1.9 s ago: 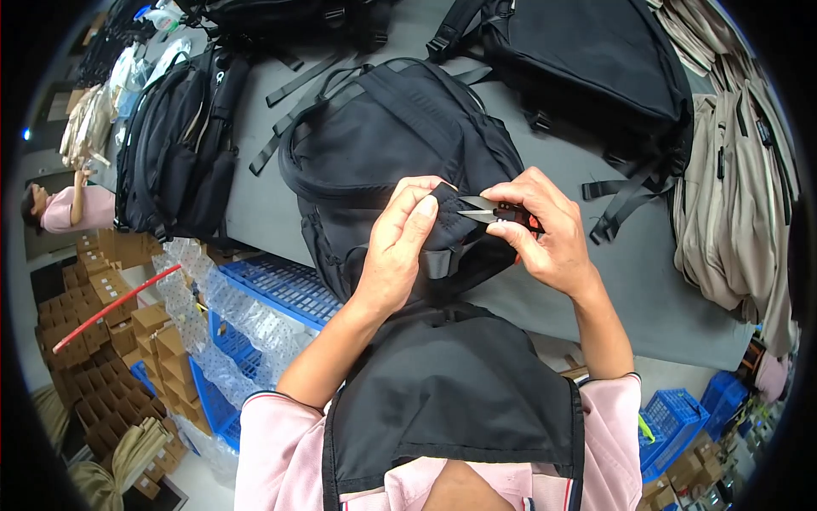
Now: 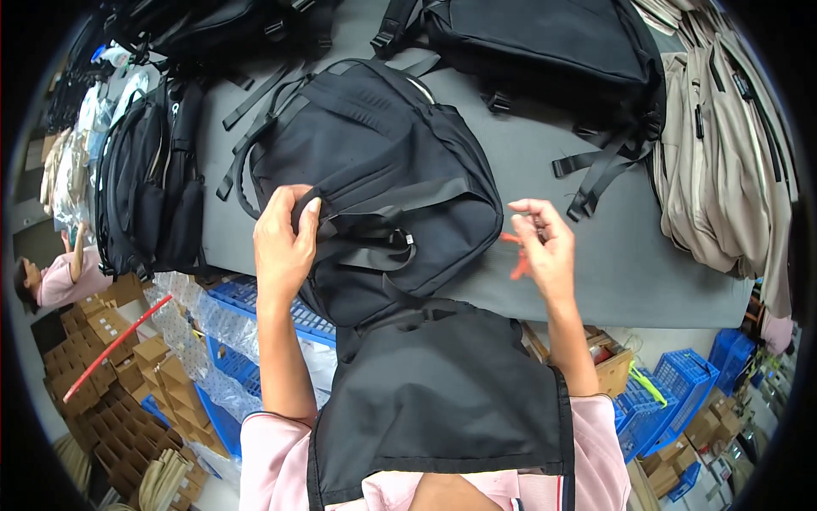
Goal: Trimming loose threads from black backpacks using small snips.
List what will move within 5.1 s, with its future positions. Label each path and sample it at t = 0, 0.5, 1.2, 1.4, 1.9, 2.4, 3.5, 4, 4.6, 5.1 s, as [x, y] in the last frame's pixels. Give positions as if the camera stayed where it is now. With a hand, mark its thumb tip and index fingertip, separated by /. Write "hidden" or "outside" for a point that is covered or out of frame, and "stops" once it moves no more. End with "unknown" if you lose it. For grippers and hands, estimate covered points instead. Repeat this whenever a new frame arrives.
black thread snips with orange cord: [537, 227] [523, 235] [499, 212] [519, 196] [409, 130] [438, 152] [431, 135] [418, 174] [625, 168] [642, 82]
black backpack: [370, 185] [399, 178] [374, 181] [353, 172] [333, 193] [352, 191] [39, 246] [126, 159] stops
black backpack: [543, 32] [543, 32] [543, 32] [543, 32] [543, 32] [543, 32] [543, 32] [543, 32] [543, 32] [550, 4]
left hand: [315, 207]/[309, 200] [347, 209]/[358, 147] [477, 163]/[466, 163] [487, 170]/[483, 169] [250, 174]/[253, 170] [292, 212]/[273, 215] unknown
right hand: [512, 220]/[514, 209] [502, 230]/[508, 221] [470, 217]/[482, 205] [499, 196]/[497, 201] [394, 136]/[403, 103] [416, 182]/[411, 152] [390, 120]/[384, 95] [399, 175]/[395, 167] [617, 147]/[598, 146] [623, 73]/[642, 80]

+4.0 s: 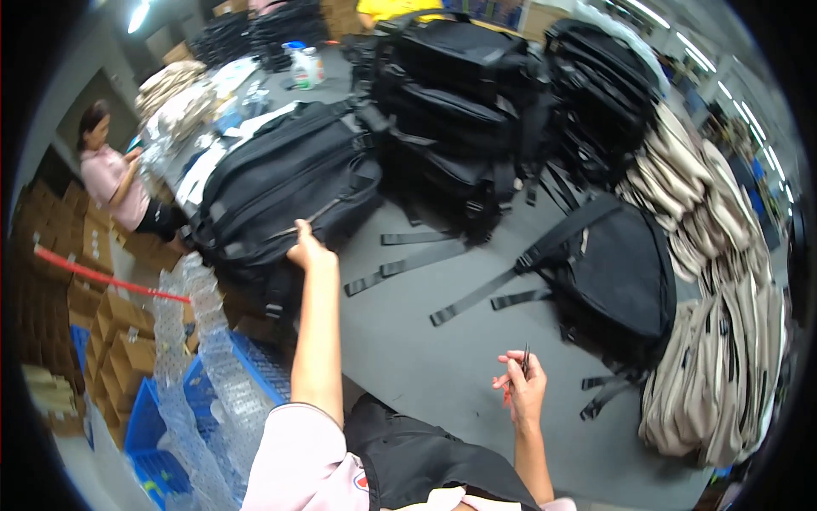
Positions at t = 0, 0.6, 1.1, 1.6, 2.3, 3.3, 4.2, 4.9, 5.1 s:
black thread snips with orange cord: [525, 364] [629, 383] [656, 324] [627, 395] [561, 278] [547, 269] [553, 275] stops
black backpack: [615, 275] [615, 275] [613, 270] [491, 361] [498, 352] [508, 337] stops
left hand: [298, 216]/[300, 223] [324, 219]/[324, 215] [564, 280]/[547, 252] [399, 394]/[394, 369] [535, 271]/[555, 258] [541, 260]/[541, 260] stops
right hand: [514, 361]/[511, 355] [628, 371]/[617, 369] [646, 319]/[656, 322] [615, 396]/[609, 396] [550, 284]/[550, 284] [545, 273]/[549, 270] [553, 281]/[557, 269] [554, 279]/[557, 273] [556, 283]/[558, 278]

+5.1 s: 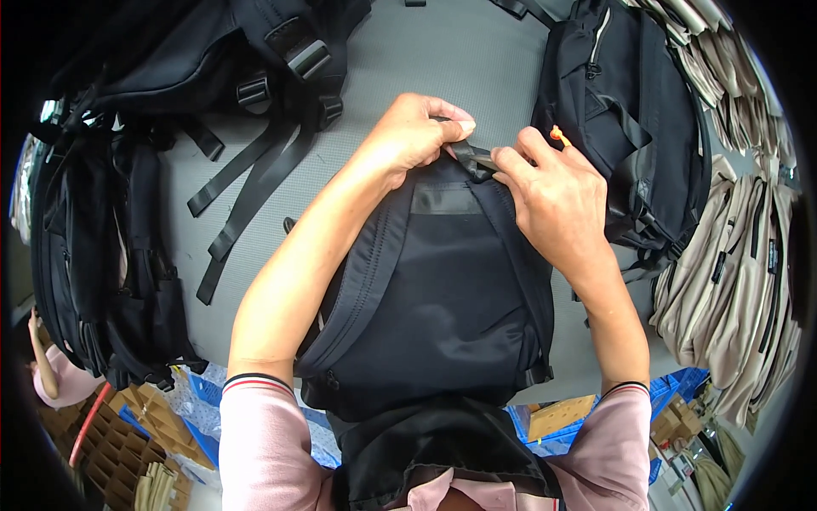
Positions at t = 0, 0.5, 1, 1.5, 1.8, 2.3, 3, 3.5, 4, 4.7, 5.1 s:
black thread snips with orange cord: [492, 164] [505, 171] [505, 172] [498, 169] [514, 160] [478, 141] [490, 174] [488, 175] [506, 174] [496, 152] [476, 149]
left hand: [475, 124]/[471, 125] [469, 124]/[466, 123] [463, 126]/[463, 123] [459, 122]/[461, 123] [449, 128]/[445, 139] [441, 138]/[441, 139] [440, 153]/[446, 138] [440, 153]/[444, 138] [440, 150]/[445, 131] [461, 117]/[465, 114] [475, 116]/[457, 127]
right hand: [514, 174]/[517, 168] [501, 182]/[510, 163] [496, 182]/[507, 164] [490, 177]/[501, 161] [496, 169]/[511, 154] [474, 149]/[472, 144] [490, 187]/[499, 166] [487, 184]/[497, 166] [499, 179]/[507, 166] [475, 166]/[479, 151] [475, 151]/[481, 140]

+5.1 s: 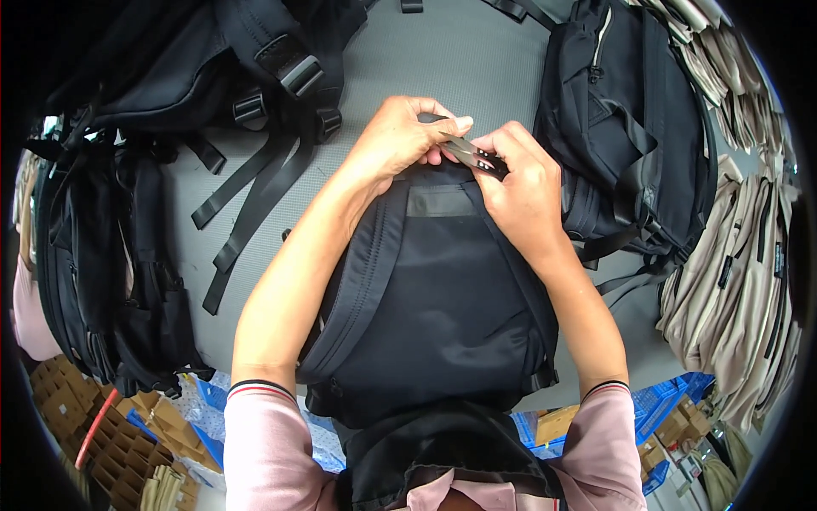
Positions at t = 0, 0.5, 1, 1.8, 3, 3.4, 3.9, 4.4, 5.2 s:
black thread snips with orange cord: [476, 158] [473, 169] [524, 157] [503, 160] [475, 150] [490, 167] [526, 227] [526, 190] [563, 311]
black backpack: [437, 294] [434, 295] [434, 295] [435, 295] [422, 303] [422, 330] [443, 382] [456, 394] [449, 404]
left hand: [475, 125]/[457, 135] [473, 125]/[455, 138] [469, 127]/[459, 132] [470, 128]/[460, 130] [403, 158]/[393, 126] [411, 177]/[398, 139] [449, 219]/[424, 194] [478, 317]/[483, 291] [480, 308]/[485, 276]
right hand: [475, 161]/[481, 149] [473, 174]/[475, 150] [485, 154]/[497, 143] [502, 171]/[506, 154] [464, 157]/[470, 124] [474, 183]/[489, 151] [526, 226]/[530, 200] [526, 224]/[510, 204] [562, 312]/[576, 310]

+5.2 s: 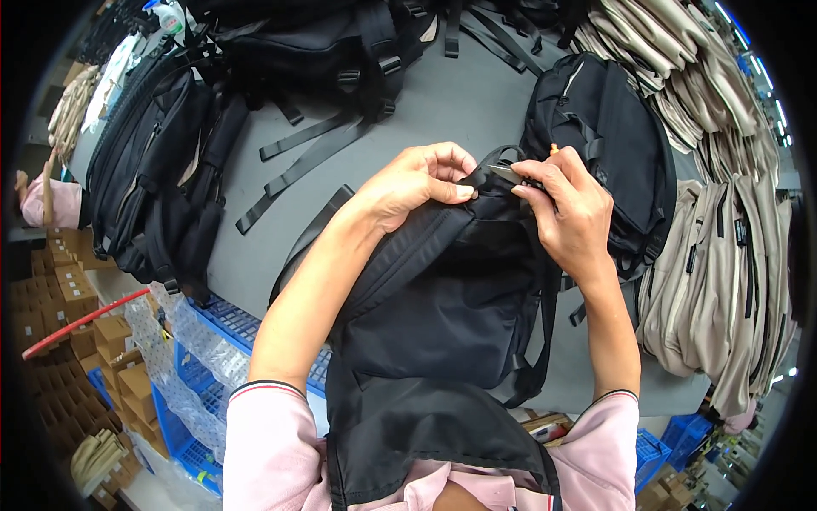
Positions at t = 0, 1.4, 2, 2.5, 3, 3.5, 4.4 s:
black thread snips with orange cord: [520, 179] [505, 184] [509, 169] [547, 235] [534, 252] [554, 238] [544, 269]
black backpack: [440, 291] [438, 289] [438, 287] [441, 276] [451, 274] [459, 272] [453, 298]
left hand: [470, 194]/[474, 175] [466, 192]/[471, 172] [464, 188]/[468, 171] [443, 203]/[443, 173] [481, 175]/[483, 129] [528, 184]/[504, 161] [528, 221]/[507, 221]
right hand: [521, 188]/[525, 170] [511, 195]/[515, 174] [509, 175]/[513, 160] [519, 233]/[538, 226] [508, 255]/[537, 255] [519, 233]/[522, 217] [550, 277]/[555, 254]

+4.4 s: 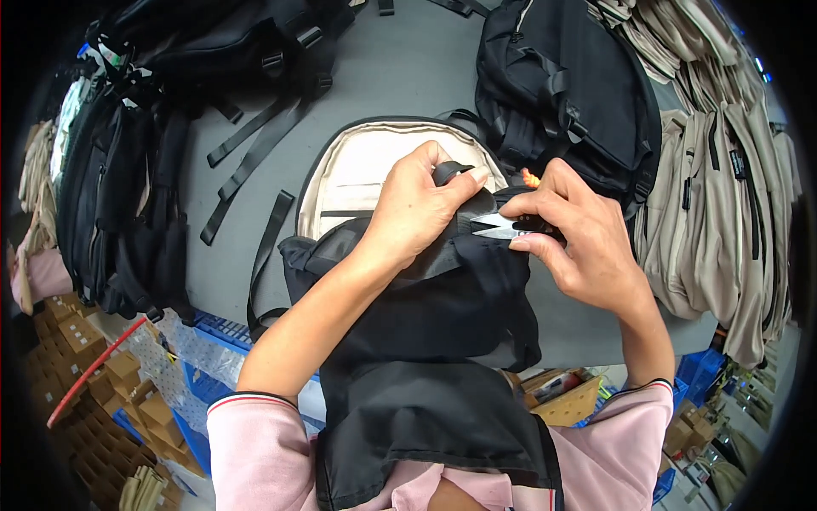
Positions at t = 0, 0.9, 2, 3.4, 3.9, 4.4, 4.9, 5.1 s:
black thread snips with orange cord: [513, 227] [524, 235] [511, 228] [417, 130] [488, 91] [530, 177] [502, 81] [502, 81]
black backpack: [415, 275] [414, 276] [410, 279] [387, 252] [376, 236] [387, 219] [393, 219] [394, 219]
left hand: [487, 173]/[463, 178] [482, 177]/[452, 184] [473, 169]/[447, 175] [374, 229]/[374, 181] [313, 128]/[288, 99] [299, 206]/[297, 185] [329, 78]/[333, 85] [330, 79]/[337, 93]
right hand: [522, 236]/[524, 208] [525, 247]/[534, 226] [519, 238]/[526, 217] [409, 135]/[410, 118] [450, 74]/[450, 69] [498, 196]/[515, 188] [471, 86]/[479, 88] [473, 86]/[481, 88]

